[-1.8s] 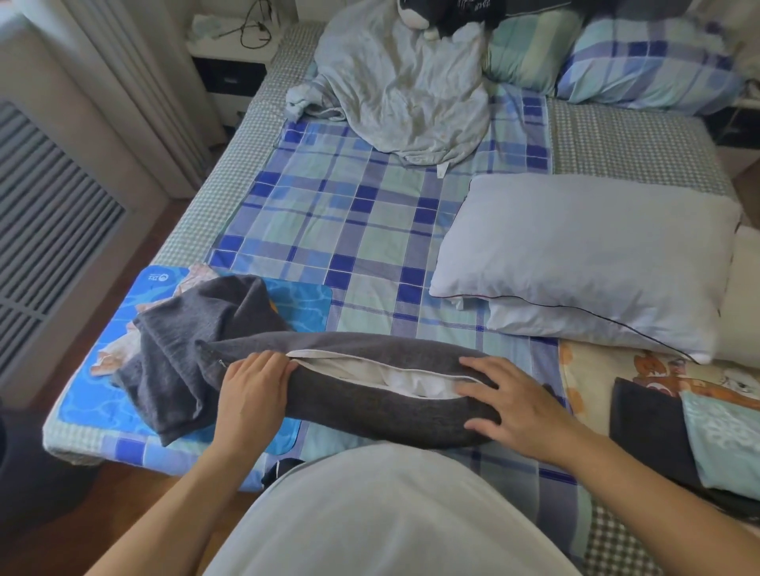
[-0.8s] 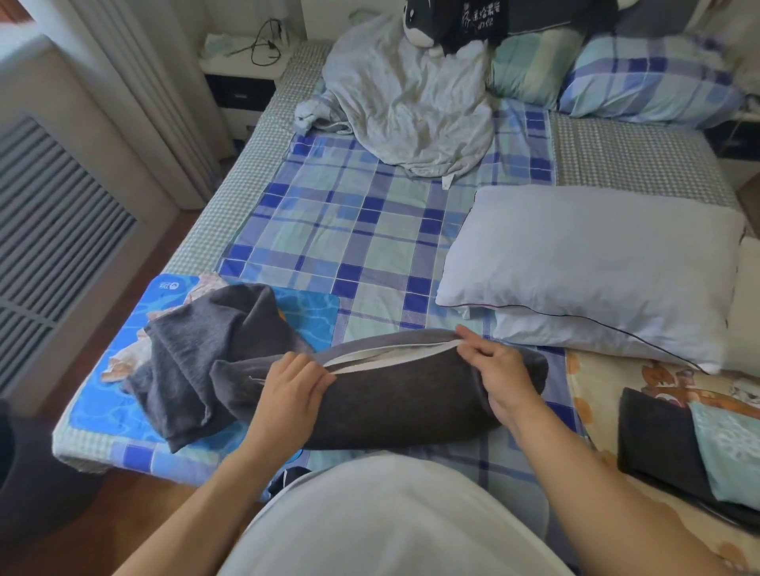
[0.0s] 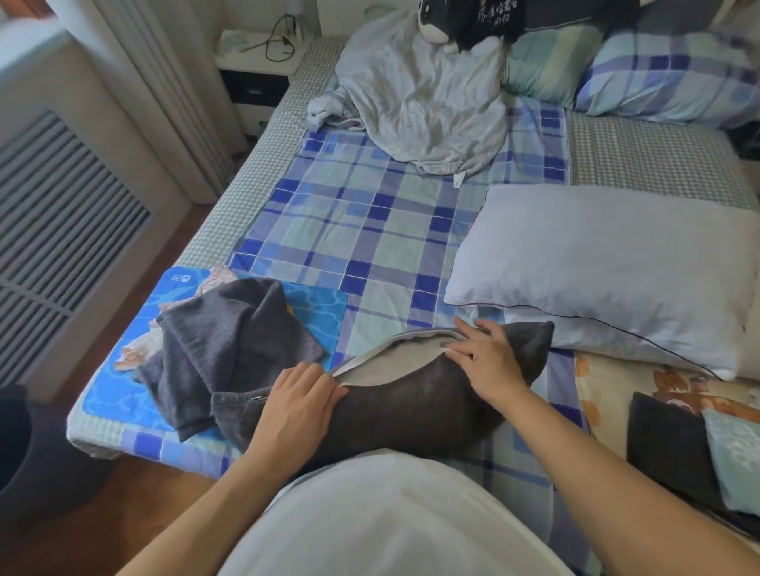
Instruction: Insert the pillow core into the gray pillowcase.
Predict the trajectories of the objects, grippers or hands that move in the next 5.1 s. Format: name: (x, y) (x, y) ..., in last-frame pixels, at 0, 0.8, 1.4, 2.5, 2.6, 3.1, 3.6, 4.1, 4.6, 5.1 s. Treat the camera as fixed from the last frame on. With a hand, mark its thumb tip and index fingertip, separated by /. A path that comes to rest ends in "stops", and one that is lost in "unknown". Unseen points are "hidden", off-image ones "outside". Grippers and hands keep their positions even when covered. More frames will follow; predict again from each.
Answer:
pillow in gray pillowcase: (389, 401) (398, 306) (403, 390) (431, 377) (426, 382) (404, 402) (408, 410) (414, 411) (354, 395) (344, 399)
left hand: (342, 380)/(328, 395) (314, 265)/(308, 279) (323, 305)/(311, 325) (321, 293)/(316, 319) (318, 289)/(315, 314) (331, 339)/(328, 358) (341, 366)/(329, 385) (296, 381)/(310, 365) (239, 342)/(249, 344) (235, 369)/(243, 350)
right hand: (451, 349)/(448, 338) (456, 287)/(462, 305) (469, 350)/(466, 337) (539, 286)/(533, 308) (529, 293)/(524, 312) (485, 404)/(469, 391) (439, 446)/(431, 386) (336, 426)/(340, 381) (349, 387)/(360, 396) (235, 358)/(238, 379)

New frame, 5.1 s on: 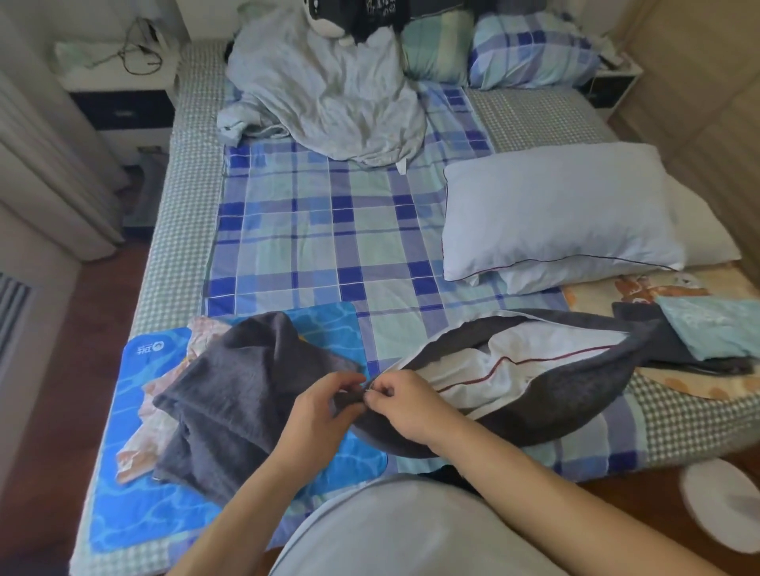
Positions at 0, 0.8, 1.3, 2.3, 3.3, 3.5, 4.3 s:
pillow in gray pillowcase: (505, 382) (500, 372) (495, 369) (489, 364) (511, 365) (507, 368) (509, 380)
left hand: (361, 405)/(366, 381) (387, 412)/(375, 381) (340, 404)/(345, 412) (353, 385)/(357, 379) (382, 358)/(381, 343) (419, 364)/(416, 366) (422, 371)/(417, 378)
right hand: (365, 392)/(377, 411) (385, 391)/(393, 402) (384, 386)/(391, 382) (362, 362)/(370, 368) (441, 344)/(450, 348) (432, 349)/(437, 352) (436, 359)/(438, 365)

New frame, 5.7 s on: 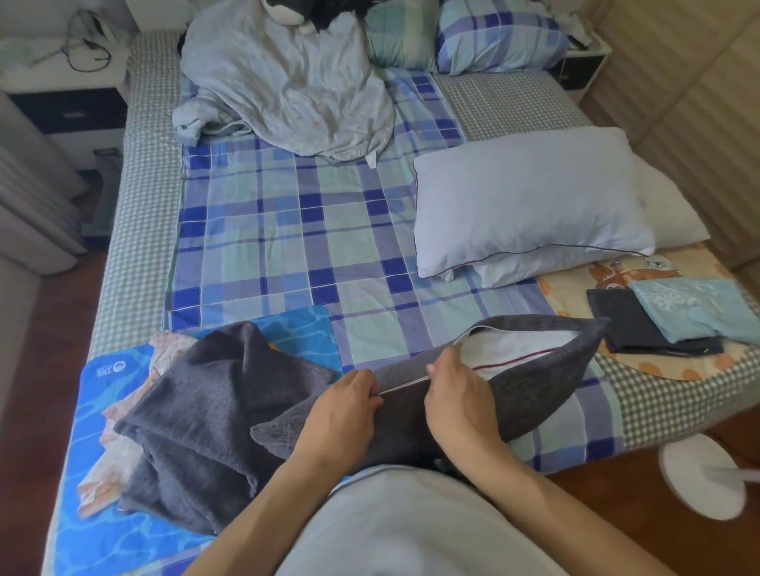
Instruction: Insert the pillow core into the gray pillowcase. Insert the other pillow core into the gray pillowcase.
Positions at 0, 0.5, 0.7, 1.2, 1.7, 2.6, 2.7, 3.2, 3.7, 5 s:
pillow in gray pillowcase: (416, 401) (437, 404) (392, 407) (432, 401) (441, 384) (299, 176) (302, 203) (308, 254) stops
white pillow core with dark piping: (528, 198) (528, 198) (528, 198) (528, 198) (528, 198) (528, 198) (528, 198) (528, 198) (538, 193) (494, 357)
left hand: (376, 391)/(371, 399) (409, 380)/(401, 362) (488, 385)/(481, 373) (486, 361)/(477, 341) (481, 356)/(477, 344) (226, 205)/(230, 181) (234, 239)/(244, 213) (411, 284)/(405, 283) (505, 283)/(509, 284) (504, 394)/(481, 363)
right hand: (432, 360)/(439, 367) (499, 353)/(504, 354) (506, 341)/(510, 349) (503, 333)/(507, 337) (581, 300)/(582, 288) (433, 182)/(427, 175) (419, 210)/(406, 204) (535, 290)/(540, 301) (586, 198)/(575, 213) (588, 364)/(576, 338)

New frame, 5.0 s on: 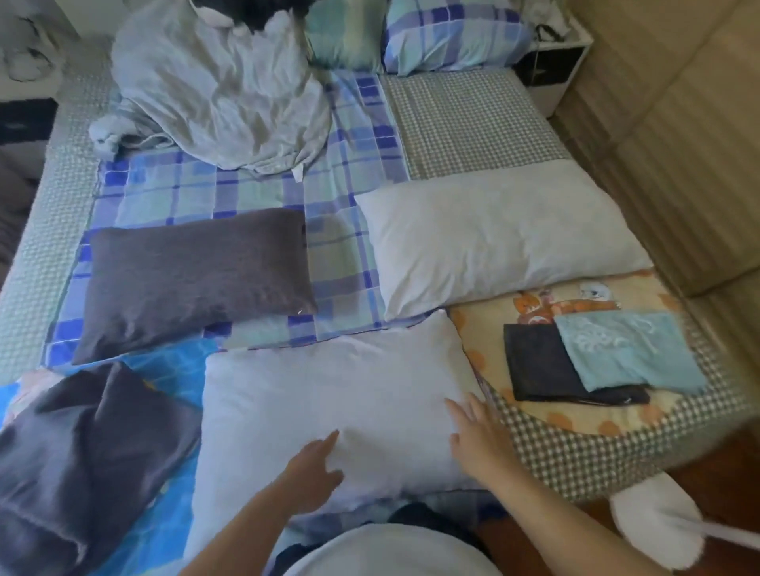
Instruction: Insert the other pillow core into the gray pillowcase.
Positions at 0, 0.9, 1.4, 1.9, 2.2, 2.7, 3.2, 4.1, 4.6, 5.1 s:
white pillow core with dark piping: (338, 422) outside stops
empty gray pillowcase: (546, 365) (546, 369) (553, 225) (318, 259) (315, 224) (322, 260) (347, 401) (296, 356) (329, 383) (312, 379)
left hand: (341, 467)/(331, 424) (398, 445)/(399, 425) (545, 318)/(558, 246) (171, 159)/(155, 133) outside (50, 306)/(94, 276) (208, 520)/(220, 506) (104, 395)/(107, 367) (299, 384)/(302, 361) (303, 395)/(302, 403)
right hand: (453, 430)/(449, 395) (581, 332)/(580, 322) (606, 67)/(631, 107) outside/(411, 19) (400, 45)/(410, 68) (495, 264)/(471, 265) (494, 439)/(483, 429) (480, 312)/(482, 328) (356, 395)/(338, 357) (311, 398)/(310, 384)

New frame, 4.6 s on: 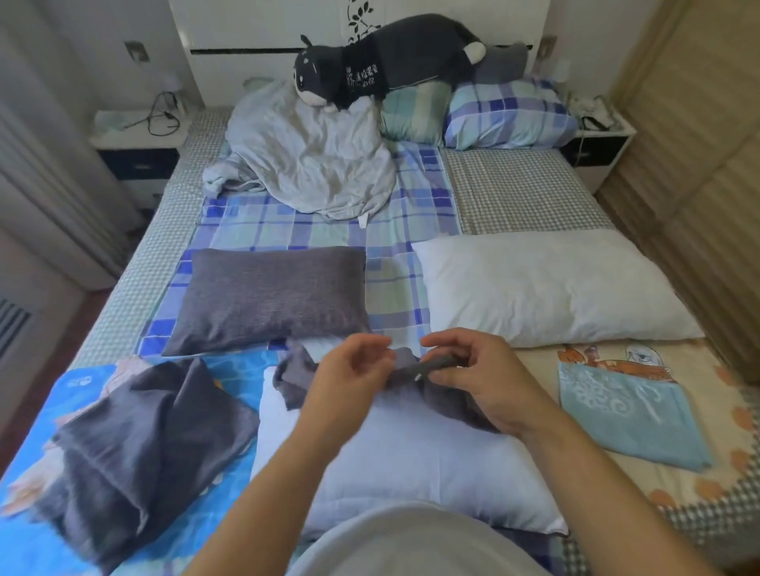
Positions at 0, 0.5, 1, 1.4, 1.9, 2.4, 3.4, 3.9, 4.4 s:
empty gray pillowcase: (404, 378) (398, 365) (392, 369) (457, 347) (421, 252) (408, 416) (409, 293) (415, 222) (373, 281)
left hand: (388, 366)/(395, 347) (399, 367)/(399, 372) (350, 374)/(356, 391) (264, 406)/(269, 408) (209, 225)/(199, 216) (267, 495)/(269, 500) (444, 172)/(435, 154) (366, 109)/(418, 45) (245, 174)/(309, 179)
right hand: (434, 380)/(423, 346) (408, 368)/(412, 353) (445, 351)/(447, 344) (605, 248)/(617, 235) (612, 163)/(605, 147) (517, 418)/(528, 434) (436, 190)/(434, 212) (467, 52)/(451, 93) (421, 227)/(377, 216)

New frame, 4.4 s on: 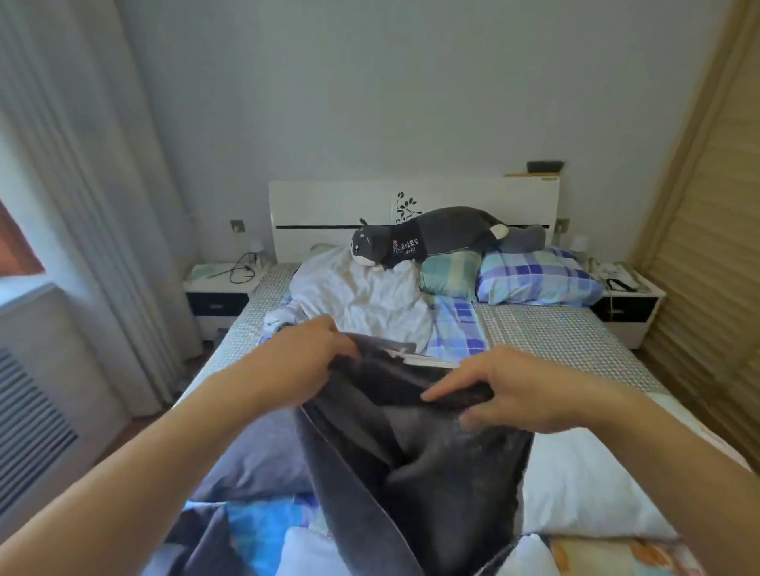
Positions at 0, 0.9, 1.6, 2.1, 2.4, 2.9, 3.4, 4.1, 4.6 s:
white pillow core with dark piping: (315, 556) (315, 556) (315, 556) (315, 556) (315, 556) (315, 556) (315, 556) (315, 556) outside
empty gray pillowcase: (416, 457) (418, 462) (412, 477) (408, 469) (420, 492) (419, 496) (412, 507) (203, 452) (185, 556)
left hand: (319, 354)/(366, 358) (398, 344)/(407, 346) (417, 425)/(430, 392) (407, 383)/(413, 372) (391, 393)/(398, 381) (401, 418)/(399, 393) (391, 435)/(395, 417) (180, 443)/(188, 420) outside/(166, 563)
right hand: (459, 412)/(422, 401) (454, 386)/(427, 379) (471, 388)/(447, 397) (463, 410)/(421, 394) (457, 432)/(411, 442) (470, 430)/(427, 429) (458, 440)/(420, 436) (307, 422)/(294, 427) outside/(303, 543)

